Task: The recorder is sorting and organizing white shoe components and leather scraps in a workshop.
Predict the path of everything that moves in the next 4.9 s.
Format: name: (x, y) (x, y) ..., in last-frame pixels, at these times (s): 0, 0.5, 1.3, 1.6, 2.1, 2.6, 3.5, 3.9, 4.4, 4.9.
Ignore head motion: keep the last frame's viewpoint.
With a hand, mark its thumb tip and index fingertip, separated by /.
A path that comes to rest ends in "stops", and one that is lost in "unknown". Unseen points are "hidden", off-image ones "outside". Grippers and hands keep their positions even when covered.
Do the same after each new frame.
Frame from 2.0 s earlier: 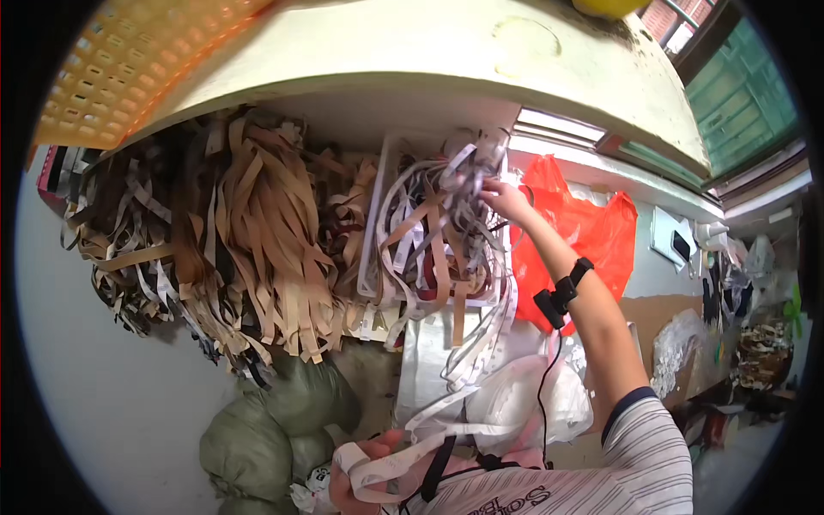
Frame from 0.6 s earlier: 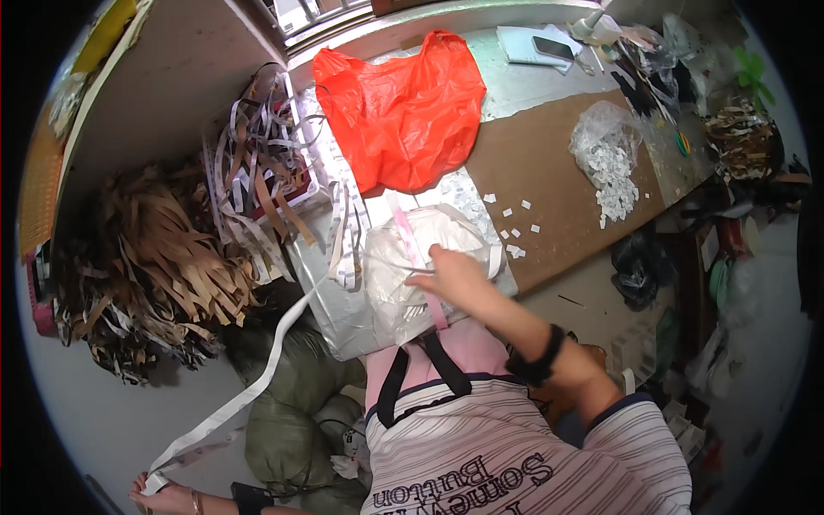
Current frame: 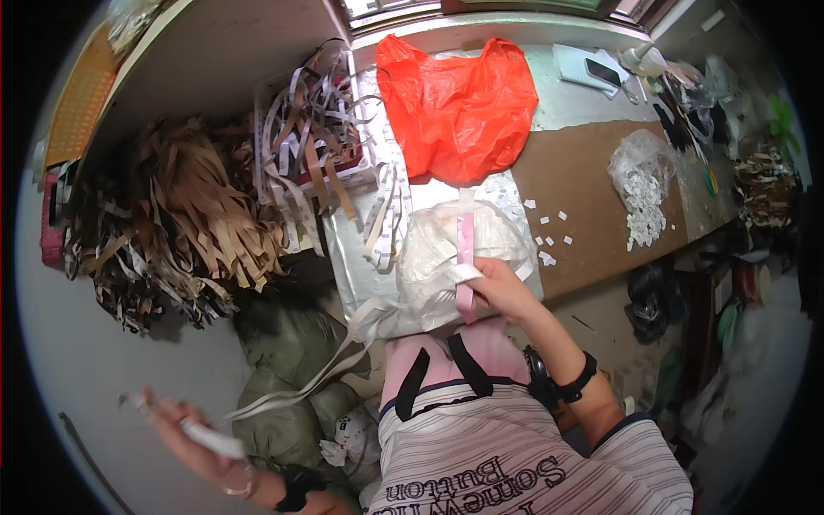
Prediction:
long white strip: (354, 337) (338, 393) (313, 385) (351, 435) (404, 476) (427, 484) (446, 490) (475, 502) (497, 498) (569, 464)
left hand: (154, 408)/(146, 385) (322, 376)/(320, 328) (246, 396)/(245, 401) (261, 412)/(294, 440) (376, 485)/(381, 474) (392, 489)/(410, 485) (429, 501)/(452, 503) outside/(469, 513) outside (513, 504)/(530, 495)
right hand: (461, 274)/(453, 280) (384, 380)/(365, 361) (348, 396)/(332, 383) (376, 425)/(356, 407) (404, 472)/(385, 458) (430, 481)/(408, 455) (449, 483)/(429, 474) (493, 492)/(484, 482) (530, 484)/(535, 468) (619, 425)/(620, 413)

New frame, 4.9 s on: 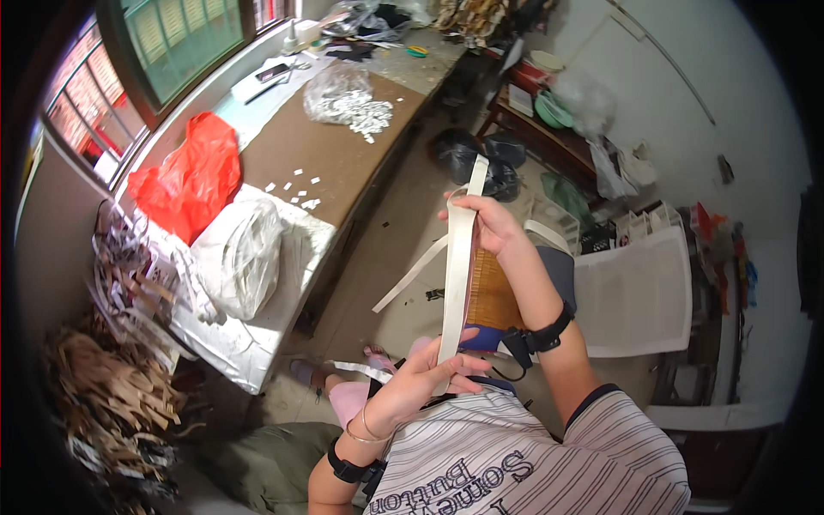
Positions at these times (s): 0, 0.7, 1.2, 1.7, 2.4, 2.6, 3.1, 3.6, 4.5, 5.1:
long white strip: (458, 270) (558, 278) (564, 281) (541, 278) (459, 361) (502, 348) (464, 366) (454, 374) (165, 409) (311, 383)
left hand: (460, 355)/(475, 334) (468, 388)/(485, 391) (468, 400)/(490, 404) (469, 406)/(491, 400) (471, 374)/(479, 390) (528, 371)/(519, 369) (495, 471)/(484, 467) (431, 457)/(438, 457) unknown
right hand: (457, 201)/(447, 197) (607, 177)/(598, 162) (616, 169)/(607, 151) (582, 160)/(573, 146) (510, 354)/(433, 288) (482, 407)/(409, 396) (428, 341)/(417, 332) (461, 326)/(441, 312) (333, 403)/(334, 407) (342, 419)/(362, 417)

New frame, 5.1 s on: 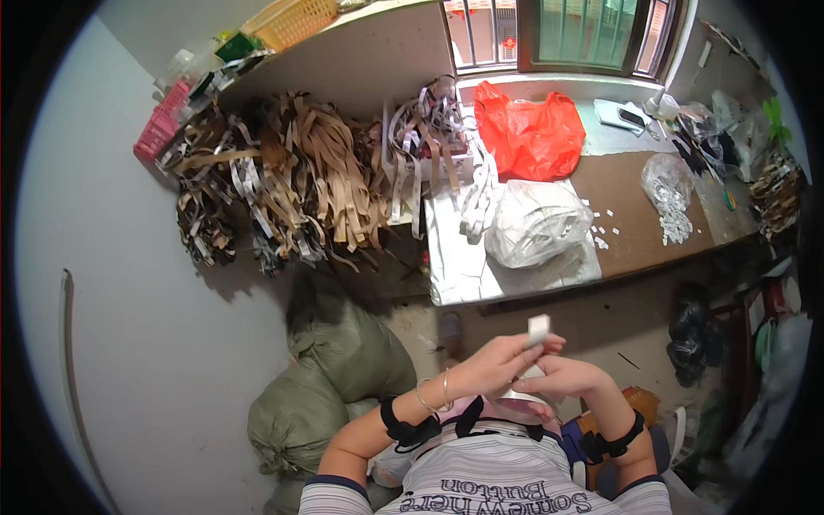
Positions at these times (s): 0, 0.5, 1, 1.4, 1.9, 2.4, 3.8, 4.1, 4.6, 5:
long white strip: (536, 348) (532, 314) (665, 421) (719, 356) (789, 302) hidden hidden hidden hidden hidden
left hand: (542, 350)/(558, 343) (571, 322)/(589, 337) (657, 431)/(649, 438) (727, 354)/(722, 370) (774, 296)/(771, 309) (799, 272)/(797, 281) unknown
right hand: (516, 386)/(523, 398) (565, 388)/(588, 347) (674, 422)/(681, 401) (717, 359)/(722, 339) (796, 312)/(790, 311) unknown

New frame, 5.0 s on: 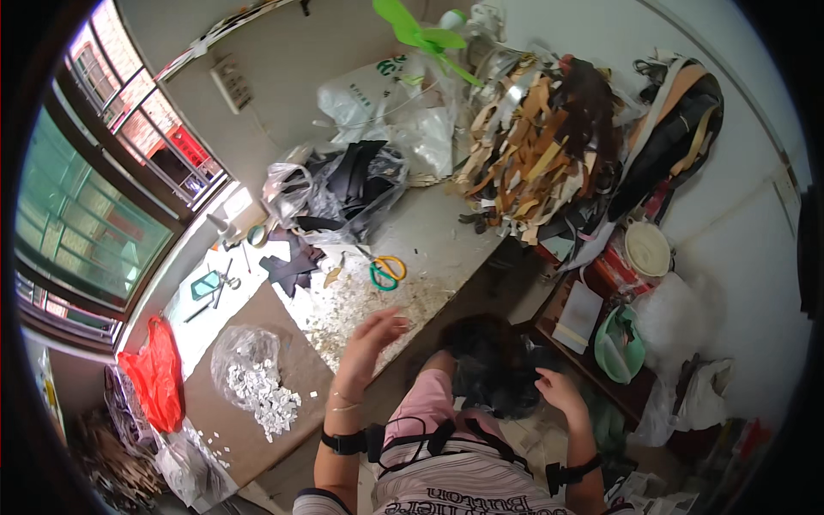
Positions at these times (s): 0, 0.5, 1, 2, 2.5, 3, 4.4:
stack of short cream strips: hidden hidden hidden hidden hidden (224, 486) (192, 492)
left hand: (389, 321)/(398, 311) (200, 410)/(196, 400) (214, 469)/(214, 463) (207, 493)/(209, 486) (222, 514)/(226, 510) (223, 491)/(221, 491) (188, 494)/(190, 489)
right hand: (534, 385)/(534, 372) (426, 374)/(423, 359) (394, 369)/(387, 362) (349, 407)/(348, 394) (301, 449)/(299, 438) (297, 447)/(295, 438) (197, 505)/(203, 501)

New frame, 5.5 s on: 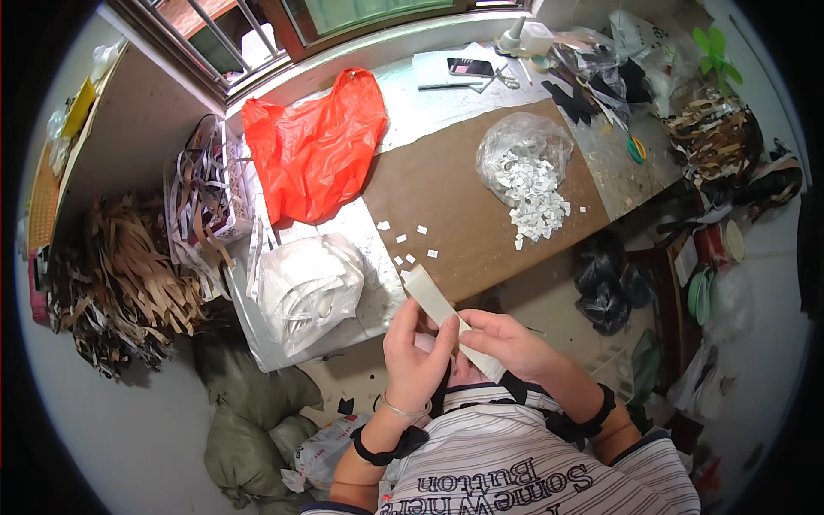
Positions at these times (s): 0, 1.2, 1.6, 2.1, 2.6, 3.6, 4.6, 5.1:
stack of short cream strips: (451, 322) (484, 318) (498, 304) (512, 283) (498, 307) (496, 302) (539, 302) (645, 222)
left hand: (452, 326)/(440, 290) (467, 316)/(481, 332) (463, 309)/(477, 303) (449, 311)/(446, 297) (477, 371)/(501, 369) (487, 359)/(510, 348) (539, 259)/(549, 269) (563, 141)/(558, 138)
right hand: (466, 335)/(442, 323) (494, 319)/(464, 326) (510, 304)/(473, 296) (517, 293)/(486, 292) (519, 299)/(478, 293) (512, 301)/(475, 295) (532, 298)/(528, 306) (645, 219)/(638, 223)

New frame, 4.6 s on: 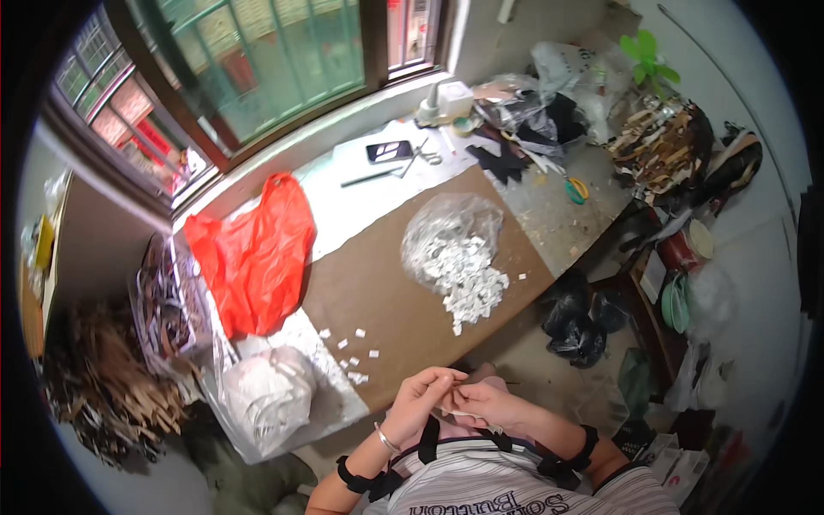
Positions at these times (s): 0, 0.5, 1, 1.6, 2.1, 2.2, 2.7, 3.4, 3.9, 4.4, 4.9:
stack of short cream strips: (457, 409) (582, 285) (595, 259) (519, 275) (370, 426) (339, 461) (310, 468) (212, 456) (227, 448) (234, 442) (182, 433)
bundle of white printed straps: (222, 365) (222, 365) (222, 365) (222, 365) (222, 365) (222, 365) (222, 365) (222, 365) (218, 344) (237, 360) (194, 434)
thin rubber band: hidden hidden hidden hidden (344, 438) (336, 444) (298, 470) (203, 437) hidden hidden hidden
left hand: (448, 376)/(462, 379) (491, 211)/(486, 209) (494, 204)/(486, 205) (498, 286)/(492, 281) (357, 441)/(343, 422) (343, 465)/(316, 437) (305, 475)/(262, 458) (203, 445)/(208, 428) (210, 375)/(218, 369) (216, 359)/(216, 355) (158, 431)/(162, 412)
right hand: (453, 404)/(450, 411) (583, 282)/(575, 289) (597, 255)/(589, 260) (516, 258)/(508, 268) (365, 419)/(358, 424) (344, 453)/(346, 458) (316, 464)/(321, 456) (213, 446)/(204, 449) (221, 437)/(221, 433) (228, 432)/(229, 426) (179, 424)/(178, 424)

